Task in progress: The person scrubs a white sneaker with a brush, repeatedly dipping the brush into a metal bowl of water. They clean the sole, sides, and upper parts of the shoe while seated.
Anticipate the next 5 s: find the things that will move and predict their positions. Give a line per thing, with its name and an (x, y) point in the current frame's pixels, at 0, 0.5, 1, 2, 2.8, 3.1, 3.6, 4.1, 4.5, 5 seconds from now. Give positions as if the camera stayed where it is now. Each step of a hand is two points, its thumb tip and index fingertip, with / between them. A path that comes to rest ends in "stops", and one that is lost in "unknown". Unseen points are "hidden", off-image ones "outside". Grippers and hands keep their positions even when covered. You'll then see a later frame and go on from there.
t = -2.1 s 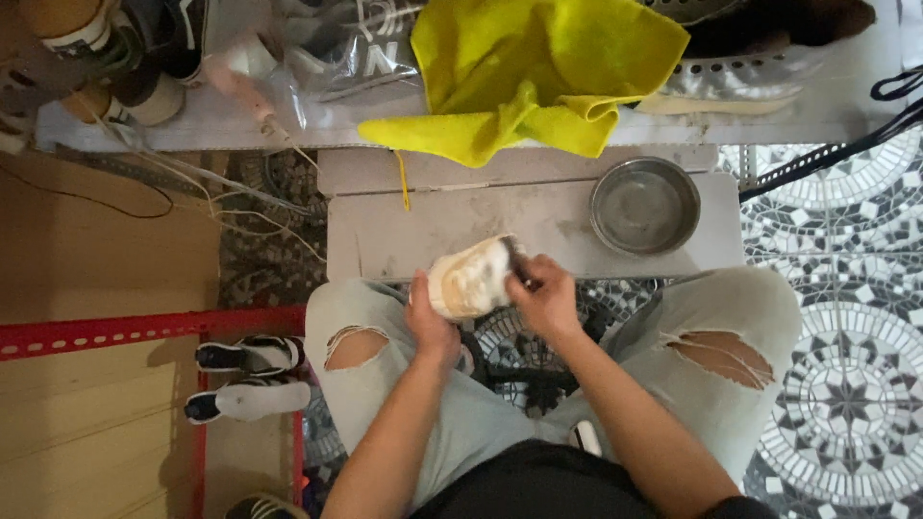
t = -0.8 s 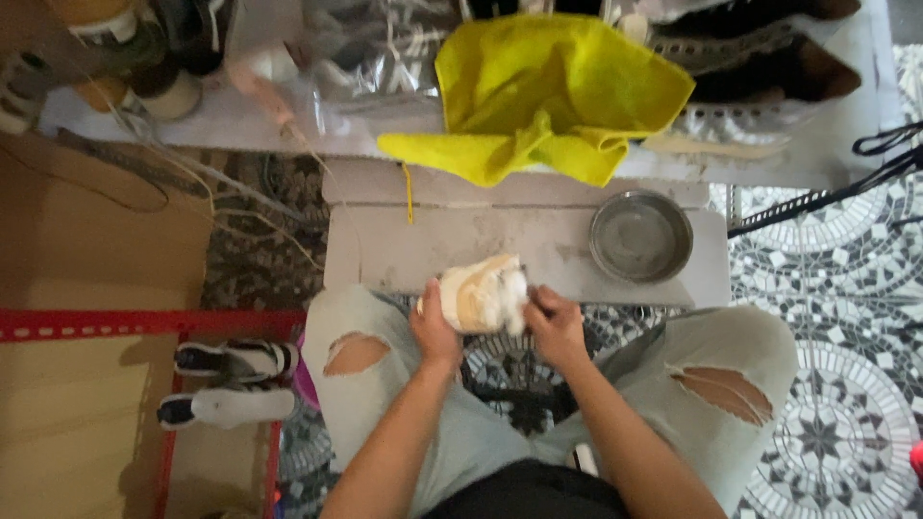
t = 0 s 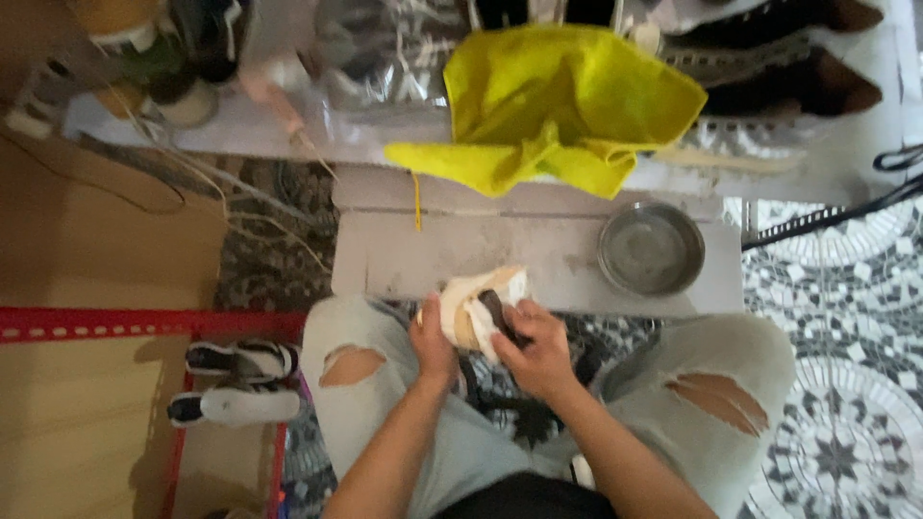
white sneaker with tan sole: (475, 307) (478, 304) (474, 298) (468, 299) (463, 296) (463, 284) (466, 278) (491, 281) (509, 285) (525, 287)
dark-handled scrub brush: (496, 317) (513, 301) (531, 290) (525, 288) (519, 287) (544, 270) (553, 280) (543, 268) (561, 271) (531, 327)
left hand: (435, 298)/(448, 303) (432, 289)/(450, 293) (421, 288)/(441, 289) (418, 290)/(433, 294) (412, 285)/(431, 284) (399, 282)/(428, 272) (407, 268)/(429, 257) (452, 280)/(473, 265) (481, 288)/(496, 279) (472, 277)/(515, 285)
right hand: (489, 323)/(509, 334) (505, 308)/(514, 318) (530, 296)/(533, 304) (523, 291)/(526, 301) (519, 291)/(518, 296) (544, 274)/(549, 278) (548, 288)/(559, 289) (534, 279)/(544, 275) (556, 287)/(572, 276) (532, 338)/(541, 320)

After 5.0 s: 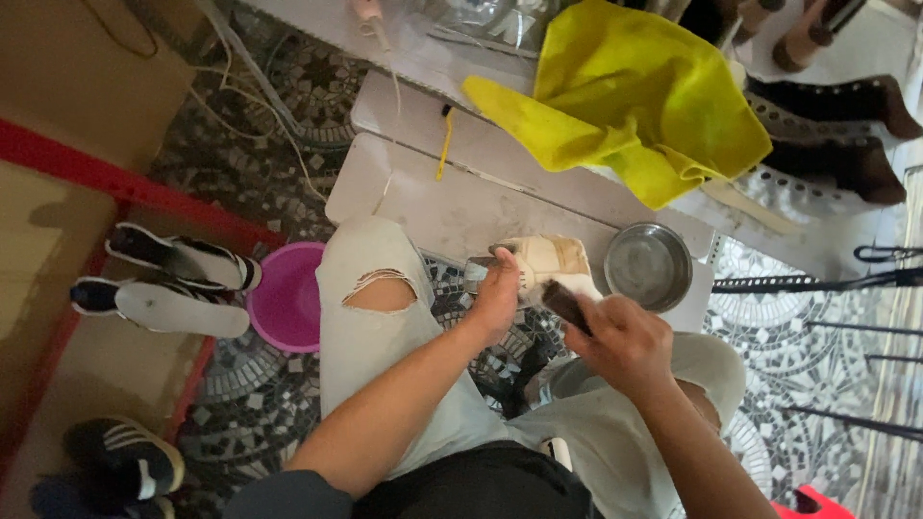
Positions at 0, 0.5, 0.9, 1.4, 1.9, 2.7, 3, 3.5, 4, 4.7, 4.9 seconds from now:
white sneaker with tan sole: (542, 267) (537, 269) (536, 276) (542, 275) (530, 263) (519, 297) (510, 297) (491, 289) (484, 288) (492, 286) (491, 291)
dark-handled scrub brush: (567, 306) (610, 286) (587, 282) (580, 289) (561, 298) (555, 303) (543, 293) (526, 291) (524, 293) (517, 315) (541, 294)
left hand: (501, 243)/(524, 262) (507, 236)/(518, 256) (515, 232)/(529, 279) (516, 243)/(530, 261) (494, 225)/(515, 248) (515, 250)/(492, 287) (502, 251)/(476, 278) (471, 249)/(454, 275) (457, 251)/(442, 276) stops
right hand: (566, 317)/(578, 302) (624, 300)/(622, 273) (597, 292)/(626, 280) (578, 299)/(590, 276) (559, 312)/(567, 303) (560, 307)/(563, 298) (549, 296)/(552, 286) (530, 296)/(534, 290) (532, 296)/(535, 295) (508, 322)/(518, 307) (539, 296)/(539, 297)

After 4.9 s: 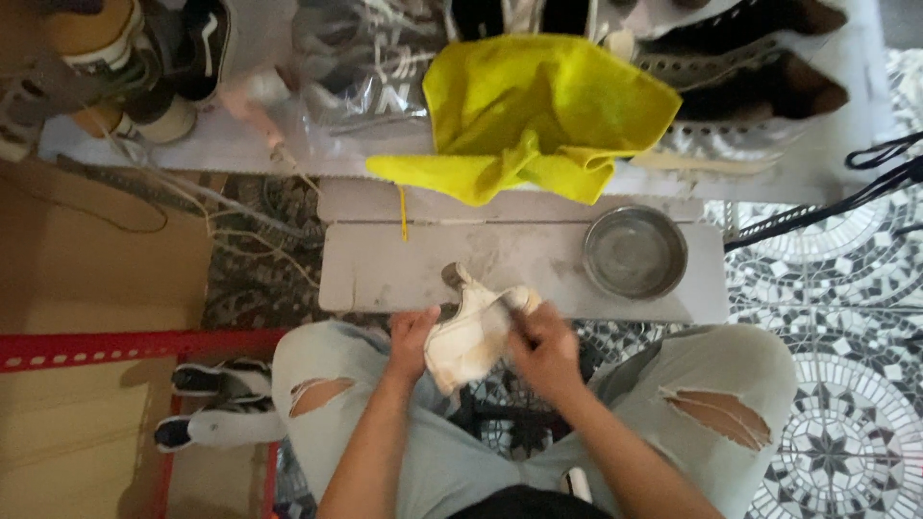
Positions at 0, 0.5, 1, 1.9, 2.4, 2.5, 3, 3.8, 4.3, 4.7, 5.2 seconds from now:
white sneaker with tan sole: (473, 333) (476, 332) (471, 335) (474, 348) (475, 350) (478, 351) (476, 344) (481, 351) (495, 359) (472, 292) (465, 263)
dark-handled scrub brush: (516, 323) (538, 310) (496, 344) (495, 341) (495, 337) (505, 332) (496, 351) (520, 329) (545, 303) (582, 286) (570, 288)
left hand: (434, 306)/(425, 333) (435, 309)/(427, 338) (433, 307)/(425, 337) (449, 324)/(434, 358) (433, 322)/(431, 353) (424, 319)/(438, 354) (418, 314)/(432, 348) (432, 325)/(436, 354) (478, 350)/(458, 376) (500, 331)/(465, 334) (444, 330)/(433, 320)
right hand: (514, 326)/(517, 325) (535, 313)/(539, 315) (489, 352)/(497, 351) (486, 348)/(495, 345) (493, 346)/(494, 347) (505, 335)/(509, 333) (488, 359)/(496, 355) (515, 333)/(523, 338) (541, 308)/(550, 315) (592, 287)/(593, 288) (577, 290)/(577, 295)

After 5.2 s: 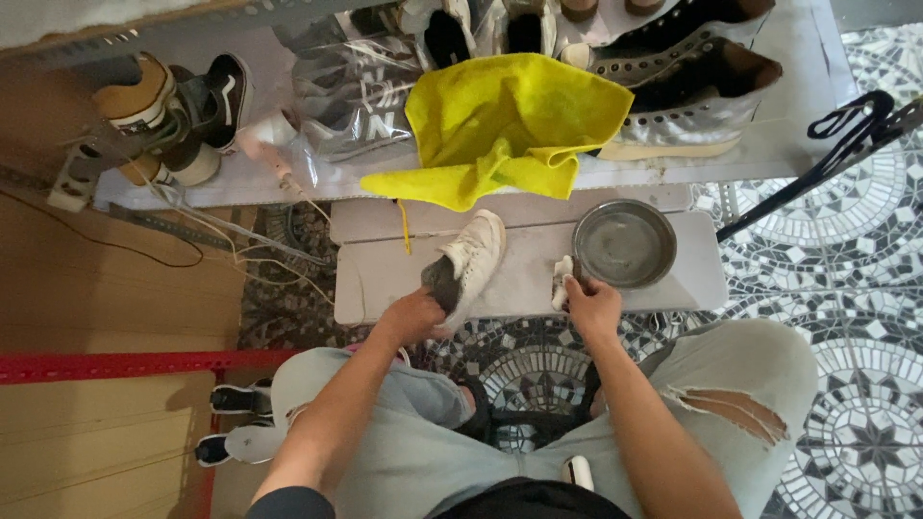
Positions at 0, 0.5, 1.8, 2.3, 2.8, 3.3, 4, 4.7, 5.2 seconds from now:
white sneaker with tan sole: (464, 268) (472, 262) (447, 304) (431, 319) (427, 302) (456, 282) (482, 287) (501, 295) (495, 295)
dark-handled scrub brush: (565, 283) (570, 279) (603, 272) (600, 281) (566, 291) (591, 274) (597, 269) (546, 285) (508, 305)
left hand: (449, 333)/(439, 324) (477, 268)/(460, 265) (439, 292)/(454, 276) (419, 286)/(441, 271) (415, 291)/(442, 277) (419, 274)/(450, 268) (473, 260)/(468, 269) (473, 264)/(461, 280) (471, 270)/(461, 284)
right hand: (571, 284)/(573, 289) (578, 279)/(581, 280) (615, 273)/(615, 276) (613, 284)/(611, 289) (570, 292)/(573, 293) (596, 276)/(597, 273) (609, 271)/(598, 273) (537, 294)/(556, 278) (500, 317)/(513, 306)

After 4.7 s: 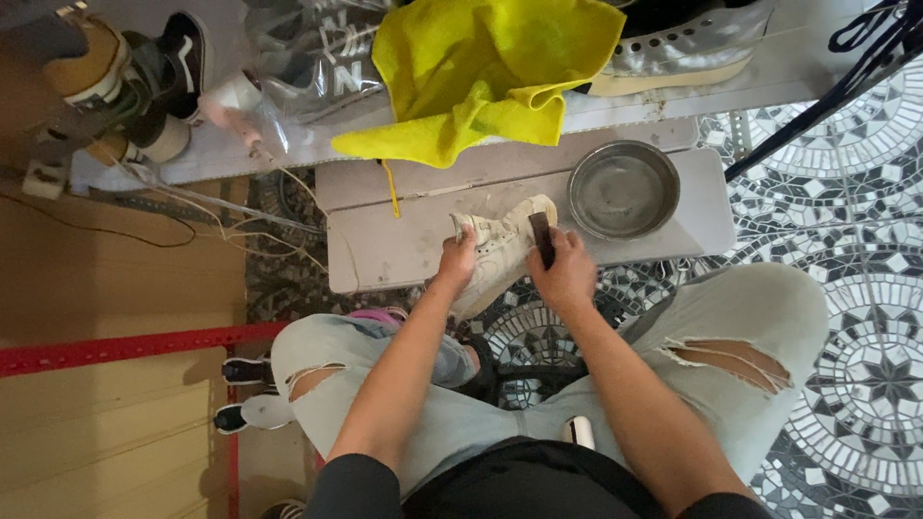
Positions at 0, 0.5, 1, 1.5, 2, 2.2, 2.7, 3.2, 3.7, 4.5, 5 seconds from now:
white sneaker with tan sole: (498, 252) (491, 253) (489, 274) (481, 243) (475, 250) (478, 252) (472, 252) (462, 239) (465, 259) (467, 265) (474, 256)
dark-handled scrub brush: (542, 239) (504, 262) (542, 239) (559, 225) (561, 224) (587, 209) (617, 202) (658, 198) (638, 199) (618, 184) (528, 213)
left hand: (465, 222)/(455, 240) (463, 229)/(455, 243) (500, 267)/(488, 271) (478, 259)/(477, 260) (478, 242)/(485, 253) (474, 203)/(480, 240) (460, 217)/(446, 232) (454, 240)/(436, 243) (469, 262)/(448, 238) (438, 252)/(451, 241) (467, 219)/(450, 238)
right hand: (533, 249)/(553, 231) (496, 275)/(510, 264) (531, 253)/(547, 249) (561, 234)/(572, 243) (563, 229)/(571, 232) (590, 211)/(596, 214) (626, 209)/(627, 206) (660, 203)/(663, 199) (631, 206)/(658, 202) (617, 194)/(639, 188) (529, 225)/(539, 209)

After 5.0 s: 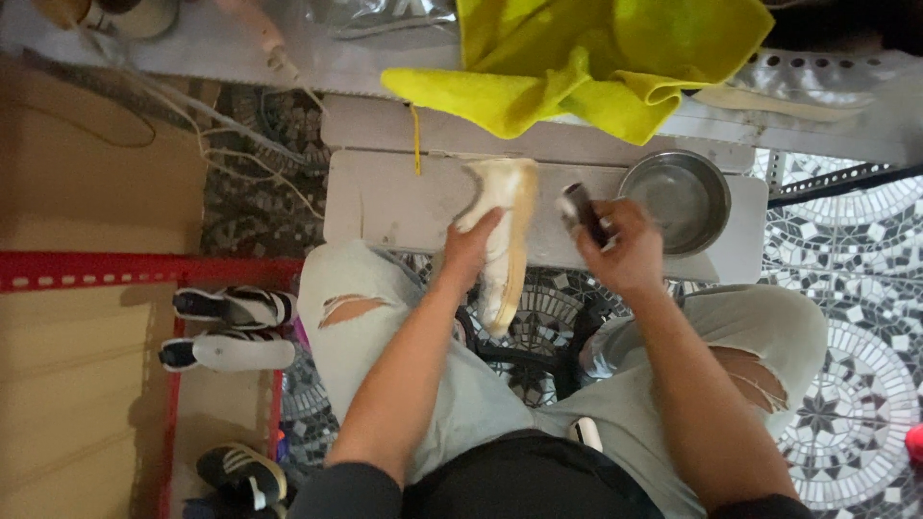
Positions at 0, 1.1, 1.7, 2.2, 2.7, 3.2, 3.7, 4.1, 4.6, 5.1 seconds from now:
white sneaker with tan sole: (500, 241) (520, 257) (527, 252) stops
dark-handled scrub brush: (583, 213) (549, 237) (555, 216) (558, 229) (530, 248) (524, 236) (538, 241) (572, 225) (534, 252) (533, 256)
left hand: (509, 202)/(473, 213) (511, 206)/(508, 225) (524, 206)/(515, 219) (524, 209)/(516, 217) (497, 196)/(516, 231) (479, 196)/(500, 204) (529, 194)/(525, 224) (529, 206)/(531, 224) (518, 200)/(524, 211) (513, 202)/(520, 210)
right hand: (581, 227)/(597, 213) (535, 248)/(552, 211) (546, 235)/(553, 189) (552, 249)/(560, 209) (528, 266)/(530, 229) (521, 248)/(523, 213) (533, 258)/(540, 214) (553, 236)/(574, 236) (530, 269)/(534, 231) (528, 276)/(533, 232)

